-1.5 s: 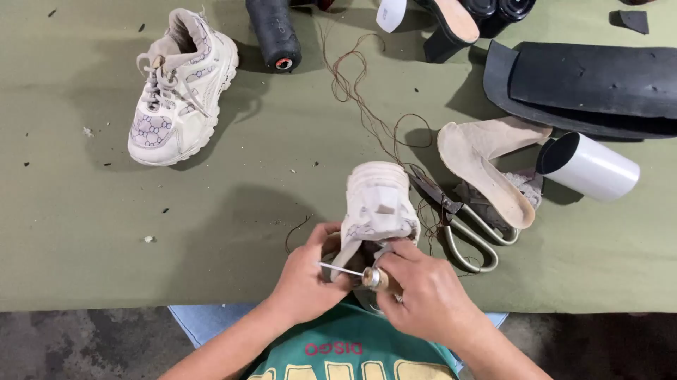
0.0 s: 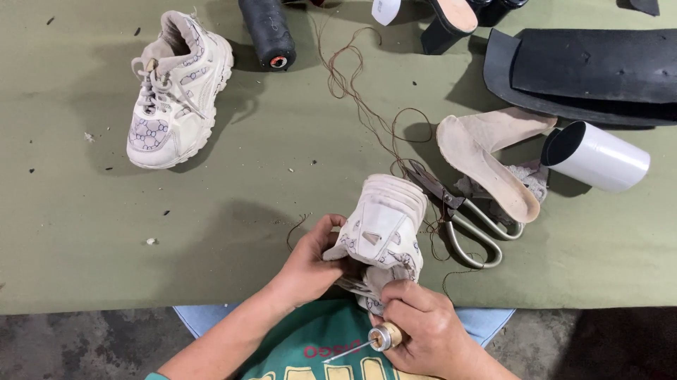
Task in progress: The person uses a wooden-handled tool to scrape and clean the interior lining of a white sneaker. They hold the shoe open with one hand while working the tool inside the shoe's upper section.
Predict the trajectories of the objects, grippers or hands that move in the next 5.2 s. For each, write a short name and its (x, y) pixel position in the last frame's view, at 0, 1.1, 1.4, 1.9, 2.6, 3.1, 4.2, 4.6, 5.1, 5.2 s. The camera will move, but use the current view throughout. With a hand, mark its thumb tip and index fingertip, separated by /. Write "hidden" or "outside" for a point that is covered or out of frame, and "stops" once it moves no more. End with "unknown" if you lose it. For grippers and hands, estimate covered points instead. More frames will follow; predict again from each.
white sneaker with purple pattern: (383, 241) (403, 244) (404, 243) (403, 241) (397, 243) (399, 245) (395, 243) (394, 242) (391, 240) (389, 236)
wooden-handled awl: (381, 338) (437, 298) (428, 287) (427, 286) (425, 285) (416, 278) (416, 281) (427, 284) (438, 289) (442, 298)
left hand: (356, 261)/(353, 235) (369, 267)/(368, 236) (366, 274)/(368, 236) (369, 271)/(369, 236) (364, 271)/(364, 238) (376, 270)/(365, 240) (369, 272)/(363, 239) (364, 274)/(361, 239) (365, 272)/(351, 228) (364, 264)/(349, 227)
right hand: (376, 315)/(390, 324) (447, 315)/(446, 298) (451, 303)/(435, 288) (451, 302)/(439, 300) (430, 299)/(427, 277) (438, 304)/(425, 279) (422, 293)/(418, 275) (431, 295)/(427, 277) (438, 302)/(437, 279) (442, 309)/(439, 286)

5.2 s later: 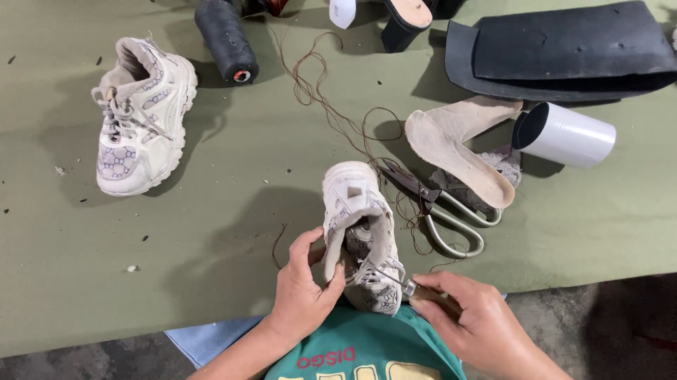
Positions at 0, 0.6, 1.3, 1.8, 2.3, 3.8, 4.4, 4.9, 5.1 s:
white sneaker with purple pattern: (361, 236) (359, 235) (357, 237) (356, 237) (333, 221) (292, 266) (297, 267) stops
wooden-handled awl: (418, 292) (402, 291) (394, 291) (410, 278) (430, 286) (352, 268) (334, 308) stops
left hand: (340, 267)/(320, 232) (339, 252)/(347, 250) (340, 253)/(345, 248) (338, 254)/(343, 255) (298, 238)/(310, 220) (291, 304)/(296, 284) (280, 251)/(280, 253) (289, 248)/(284, 243) (284, 268)/(292, 239)
right hand: (418, 304)/(415, 280) (404, 305)/(402, 276) (393, 303)/(392, 278) (407, 296)/(408, 267) (449, 304)/(423, 248) (335, 288)/(347, 259) (327, 324)/(326, 301) (329, 321)/(327, 299) (329, 315)/(327, 295)

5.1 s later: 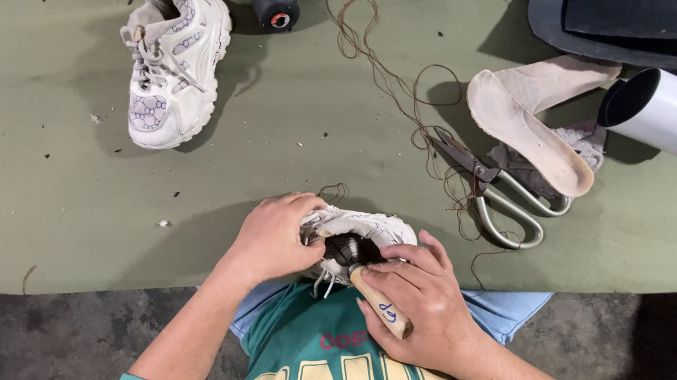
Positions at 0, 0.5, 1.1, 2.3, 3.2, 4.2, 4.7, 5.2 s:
white sneaker with purple pattern: (334, 243) (333, 241) (326, 246) (323, 249) (316, 250) (320, 251) (318, 250) (316, 255)
wooden-handled awl: (372, 291) (369, 293) (363, 296) (362, 284) (352, 285) (357, 292) (356, 285) (360, 256)
left hand: (315, 241)/(324, 211) (313, 227)/(322, 201) (320, 244)/(317, 213) (305, 242)/(314, 208) (308, 246)/(312, 210) (309, 249)/(312, 213) (307, 247)/(312, 213) (299, 251)/(315, 207)
right hand: (363, 300)/(363, 279) (357, 304)/(358, 281) (355, 303)/(351, 282) (353, 293)/(348, 273) (347, 288)/(340, 271) (352, 297)/(348, 285) (349, 285)/(342, 270) (352, 263)/(349, 245)

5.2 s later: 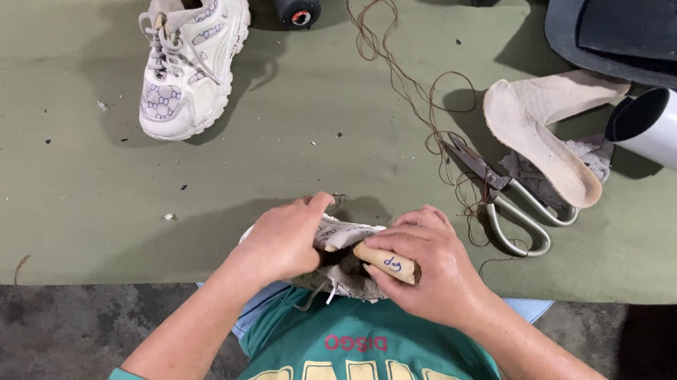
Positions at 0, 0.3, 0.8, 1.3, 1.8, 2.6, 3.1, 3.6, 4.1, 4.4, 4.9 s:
white sneaker with purple pattern: (330, 255) (334, 254) (335, 254) (327, 252) (330, 255) (337, 266) (344, 266) (364, 293) (354, 290) (352, 287) (348, 273)
wooden-handled awl: (379, 259) (380, 257) (382, 255) (381, 254) (380, 252) (383, 231) (399, 244) (414, 248) (427, 288) (416, 291) (412, 313)
left hand: (311, 251)/(328, 207) (312, 248)/(328, 207) (327, 254)/(310, 209) (333, 299)/(326, 274) (309, 281)/(318, 276) (328, 292)/(332, 280) (333, 293)/(334, 287) (355, 327)/(347, 313) (353, 327)/(353, 303) (349, 314)/(356, 295) (350, 307)/(348, 274)
right hand: (370, 265)/(368, 246) (368, 261)/(371, 244) (374, 256)/(372, 250) (372, 252)/(372, 246) (367, 249)/(373, 245) (368, 236)/(376, 240) (381, 241)/(387, 247) (399, 239)/(414, 257) (407, 279)/(419, 286) (396, 281)/(406, 289) (398, 313)/(395, 302)

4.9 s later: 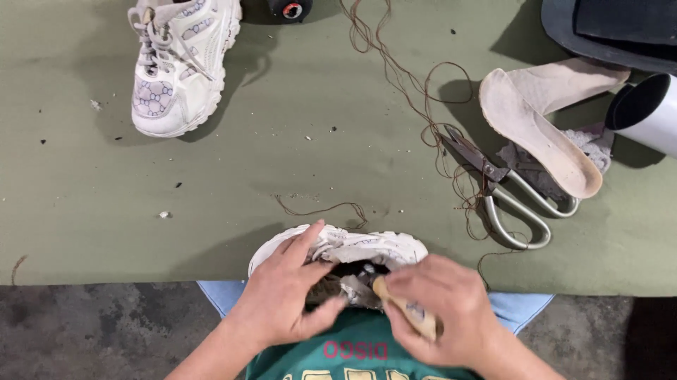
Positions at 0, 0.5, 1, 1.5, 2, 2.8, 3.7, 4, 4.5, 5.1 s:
white sneaker with purple pattern: (338, 266) (335, 267) (329, 268) (330, 269) (328, 267) (332, 245) (325, 245) (322, 248) (322, 249) (317, 250)
wooden-handled awl: (400, 303) (391, 330) (382, 319) (382, 319) (373, 325) (375, 323) (388, 325) (359, 303) (363, 297) (353, 272)
left hand: (341, 300)/(340, 267) (340, 262)/(321, 268) (320, 268)/(324, 236) (312, 257)/(324, 242) (318, 254)/(327, 238) (310, 224)/(319, 209) (314, 238)/(320, 209) (298, 240)/(307, 233) (298, 238)/(312, 217) (309, 240)/(313, 218)
right hand: (386, 304)/(383, 292) (380, 333)/(383, 329) (372, 325)/(375, 320) (373, 330)/(376, 319) (360, 343)/(368, 320) (365, 336)/(368, 324) (368, 333)/(375, 321) (347, 310)/(348, 306) (352, 307)/(352, 298) (342, 280)/(344, 267)

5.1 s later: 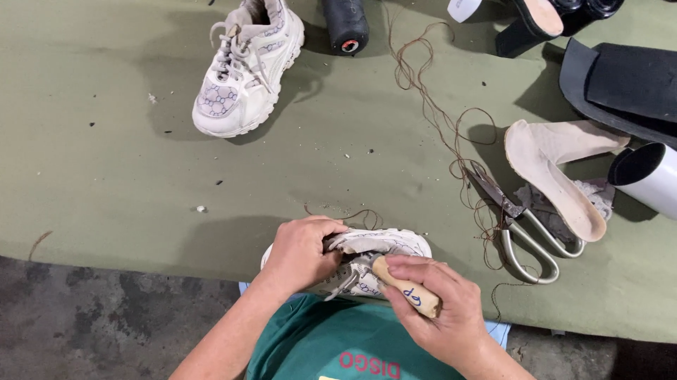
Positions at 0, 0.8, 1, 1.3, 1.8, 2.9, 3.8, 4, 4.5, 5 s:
wooden-handled awl: (398, 281) (392, 275) (393, 274) (395, 275) (401, 280) (396, 312) (378, 306) stops
left hand: (342, 251)/(346, 231) (338, 252)/(347, 233) (340, 253)/(348, 234) (339, 256)/(347, 233) (338, 261)/(348, 237) (330, 264)/(347, 242) (338, 264)/(346, 244) (333, 260)/(345, 239) (337, 262)/(340, 236) (332, 254)/(340, 243)
right hand: (385, 288)/(392, 274) (381, 282)/(385, 266) (381, 282)/(386, 267) (384, 279)/(386, 269) (390, 280)/(392, 273) (397, 323)/(388, 322) (383, 335)/(374, 326) (384, 323)/(371, 321) stops

